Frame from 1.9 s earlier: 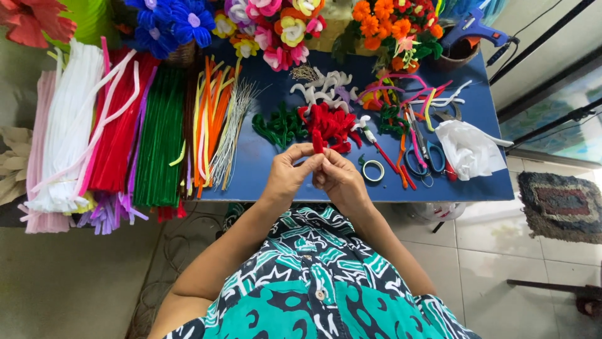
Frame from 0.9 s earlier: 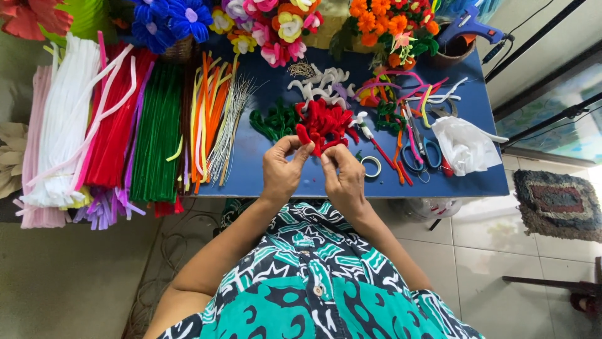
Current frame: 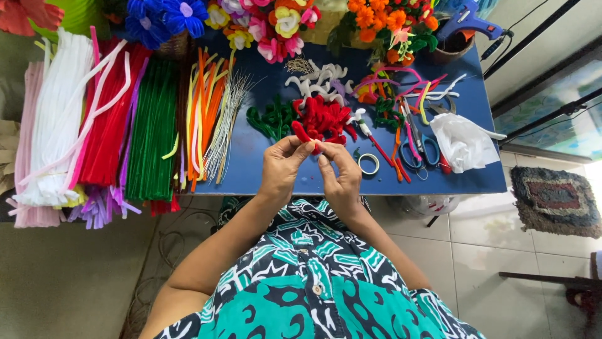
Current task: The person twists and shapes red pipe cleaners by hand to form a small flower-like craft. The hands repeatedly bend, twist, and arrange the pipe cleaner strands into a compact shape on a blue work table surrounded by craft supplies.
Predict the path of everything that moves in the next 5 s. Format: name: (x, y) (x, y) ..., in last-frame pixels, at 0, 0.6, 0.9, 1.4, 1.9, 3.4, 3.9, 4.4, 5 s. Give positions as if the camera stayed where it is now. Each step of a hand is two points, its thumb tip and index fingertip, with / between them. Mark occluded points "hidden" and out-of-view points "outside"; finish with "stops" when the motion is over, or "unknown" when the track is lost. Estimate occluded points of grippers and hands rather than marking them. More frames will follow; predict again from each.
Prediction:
red pipe cleaner petal: (304, 136) (314, 138) (312, 135) (304, 142) (312, 142) (318, 139) (325, 136) (322, 127) (330, 130)
left hand: (317, 142)/(314, 142) (324, 147)/(321, 143) (322, 144)/(319, 139) (316, 149)/(312, 144) (325, 150)/(322, 145) (325, 131)/(321, 136) (330, 145)/(329, 144) (318, 131)/(325, 133) (325, 133)/(332, 135)
right hand: (322, 155)/(315, 143) (322, 152)/(317, 155) (319, 150)/(317, 152) (321, 152)/(316, 156) (324, 153)/(323, 157) (322, 141)/(321, 153) (328, 132)/(329, 133) (324, 128)/(326, 134) (328, 132)/(328, 131)

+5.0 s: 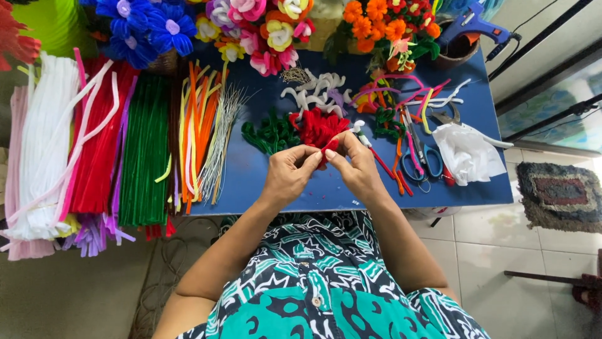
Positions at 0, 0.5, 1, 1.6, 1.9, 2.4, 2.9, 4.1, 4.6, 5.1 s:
right hand: (325, 150)/(325, 149) (326, 151)/(325, 154) (330, 156)/(331, 157) (331, 153)/(329, 153) (331, 159)/(330, 157) (329, 161)/(331, 159) (329, 160)/(330, 157) (332, 158)/(333, 157) (334, 146)/(331, 144) (339, 151)/(340, 148)

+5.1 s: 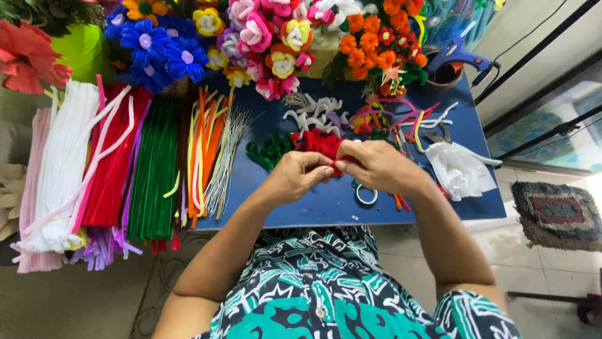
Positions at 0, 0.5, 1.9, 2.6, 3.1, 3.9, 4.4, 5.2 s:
red pipe cleaner petal: (337, 167) (340, 167) (345, 154) (340, 158) (340, 151) (348, 171) (340, 153) (348, 163)
left hand: (331, 171)/(337, 170) (331, 171)/(336, 175) (340, 166)/(334, 178) (343, 169)/(335, 185) (339, 161)/(337, 175) (349, 187)/(345, 198) (342, 167)/(343, 162) (348, 176)/(349, 170)
right hand: (339, 165)/(339, 162) (346, 163)/(347, 176) (356, 137)/(347, 153) (342, 148)/(336, 153) (345, 140)/(332, 144) (358, 159)/(350, 167) (359, 146)/(346, 146) (351, 165)/(350, 169)

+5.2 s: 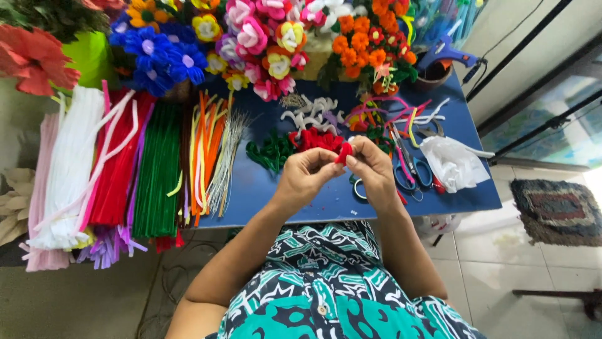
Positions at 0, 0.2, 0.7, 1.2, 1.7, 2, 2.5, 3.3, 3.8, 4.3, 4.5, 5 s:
red pipe cleaner petal: (344, 153) (342, 153) (333, 155) (336, 165) (322, 145) (330, 146) (328, 157) (324, 159) (327, 157) (326, 162) (325, 164) (321, 161)
left hand: (344, 166)/(345, 161) (341, 163)/(342, 164) (333, 162)/(337, 162) (330, 168)/(334, 169) (322, 152)/(323, 146) (319, 151)/(323, 140) (322, 151)/(330, 145) (315, 154)/(319, 155) (327, 171)/(335, 159) (335, 174)/(334, 167) (333, 176)/(334, 170) (328, 172)/(330, 169)
right hand: (347, 155)/(346, 160) (345, 158)/(345, 162) (340, 156)/(337, 157) (339, 155)/(330, 152) (332, 159)/(316, 155) (338, 157)/(326, 165) (332, 163)/(327, 176) (331, 167)/(326, 170) (331, 168)/(329, 165) (332, 173)/(329, 172) (331, 178)/(325, 183) (326, 180)/(320, 182)

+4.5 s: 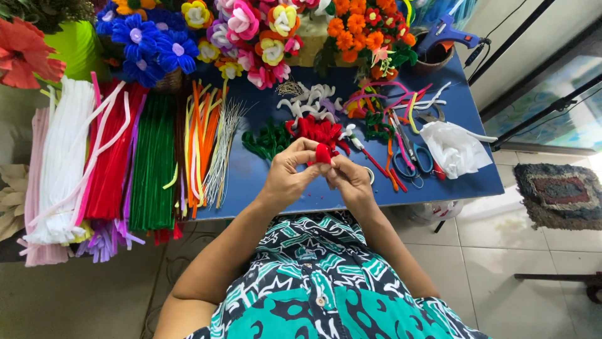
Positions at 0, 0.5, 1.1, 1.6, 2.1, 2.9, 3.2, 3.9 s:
red pipe cleaner petal: (323, 154) (318, 152) (321, 159) (317, 165) (326, 181) (322, 158) (326, 163) (317, 143)
left hand: (330, 166)/(331, 160) (326, 163)/(328, 159) (330, 175)/(331, 177) (323, 182)/(329, 187) (328, 190)/(319, 206) (322, 168)/(325, 168) (325, 173)/(323, 175) (322, 152)/(313, 154)
right hand: (329, 169)/(324, 174) (324, 170)/(318, 173) (324, 174)/(312, 180) (344, 159)/(336, 138) (331, 176)/(337, 181) (333, 176)/(331, 159) (342, 180)/(339, 171) (373, 164)/(377, 161)

